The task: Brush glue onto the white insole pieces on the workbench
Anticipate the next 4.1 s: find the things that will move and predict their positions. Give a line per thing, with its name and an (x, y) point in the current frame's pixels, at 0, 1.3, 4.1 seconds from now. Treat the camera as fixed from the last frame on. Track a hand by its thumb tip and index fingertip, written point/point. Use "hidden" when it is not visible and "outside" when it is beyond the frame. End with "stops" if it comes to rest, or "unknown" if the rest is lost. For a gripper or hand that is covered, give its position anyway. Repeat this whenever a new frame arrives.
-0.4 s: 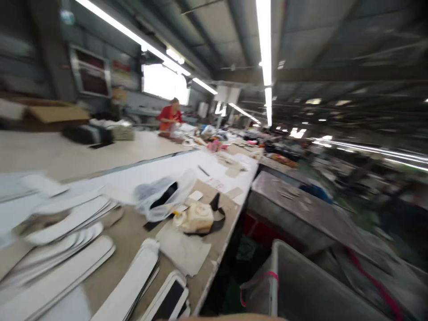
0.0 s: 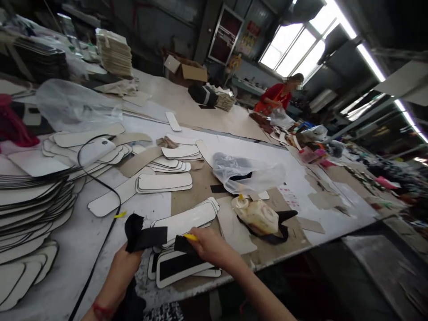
yellow-handled glue brush: (191, 237) (165, 225) (209, 206)
bundle of black fabric strips: (134, 236) (144, 227) (148, 228)
black fabric strip: (182, 244) (162, 227) (182, 222)
left hand: (148, 245)/(135, 256) (160, 228)/(154, 233) (162, 230)/(153, 232)
right hand: (194, 241)/(193, 243) (167, 228)/(170, 226) (205, 210)/(210, 209)

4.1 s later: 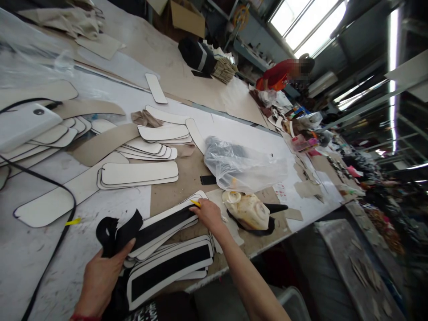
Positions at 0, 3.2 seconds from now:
yellow-handled glue brush: (196, 204) (222, 227)
bundle of black fabric strips: (114, 239) (80, 258)
black fabric strip: (163, 226) (158, 242)
white insole piece: (165, 233) (146, 275)
left hand: (134, 242)/(124, 241) (107, 259)/(76, 296)
right hand: (191, 208)/(198, 206) (205, 224)/(209, 226)

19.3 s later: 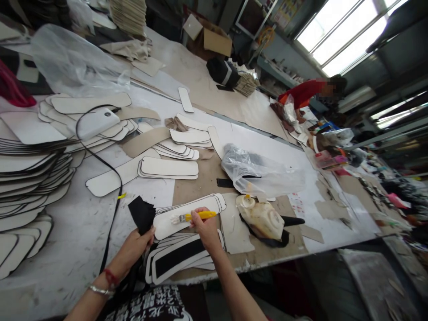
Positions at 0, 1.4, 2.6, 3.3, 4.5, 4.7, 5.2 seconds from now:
yellow-handled glue brush: (197, 216) (182, 232) (188, 206) (170, 226) (167, 221) (164, 221) (164, 220)
bundle of black fabric strips: (142, 218) (117, 233) (139, 238) (137, 239) (142, 222) (142, 221) (144, 218)
black fabric strip: hidden hidden (168, 215) (172, 269) (163, 227) stops
left hand: (158, 227)/(151, 243) (139, 238)/(147, 244) (154, 243)/(157, 256) (151, 253)/(158, 240) (158, 227)/(155, 230) (158, 226)/(156, 230) (161, 223)/(156, 230)
right hand: (193, 211)/(194, 214) (175, 231)/(173, 237) (171, 205)/(179, 214) (145, 238)/(160, 237) (166, 226)/(171, 225) (163, 226)/(170, 224) (164, 225)/(169, 222)

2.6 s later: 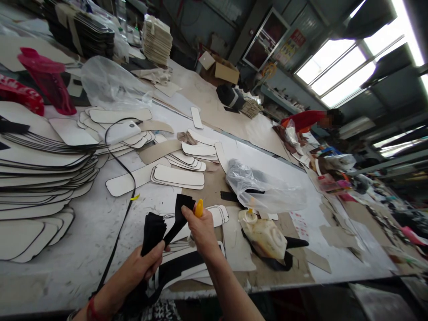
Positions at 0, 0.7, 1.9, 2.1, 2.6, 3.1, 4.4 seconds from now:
yellow-handled glue brush: (199, 210) (184, 224) (174, 226) (171, 225) (170, 225) (195, 225) (216, 210)
bundle of black fabric strips: (152, 235) (153, 234) (151, 224) (152, 223) (154, 220) hidden (154, 219)
black fabric strip: (179, 217) (183, 265) (170, 231) (168, 231) (169, 229) (180, 231) (188, 224)
left hand: (167, 241)/(166, 256) (166, 246)/(168, 240) (166, 230)/(162, 234) (166, 229)/(163, 234) (170, 226)/(164, 233) unknown
right hand: (184, 208)/(190, 217) (163, 232)/(174, 233) (173, 230)/(178, 230) (170, 230)/(176, 229) (170, 230)/(175, 227) (194, 229)/(198, 227) (212, 211)/(218, 213)

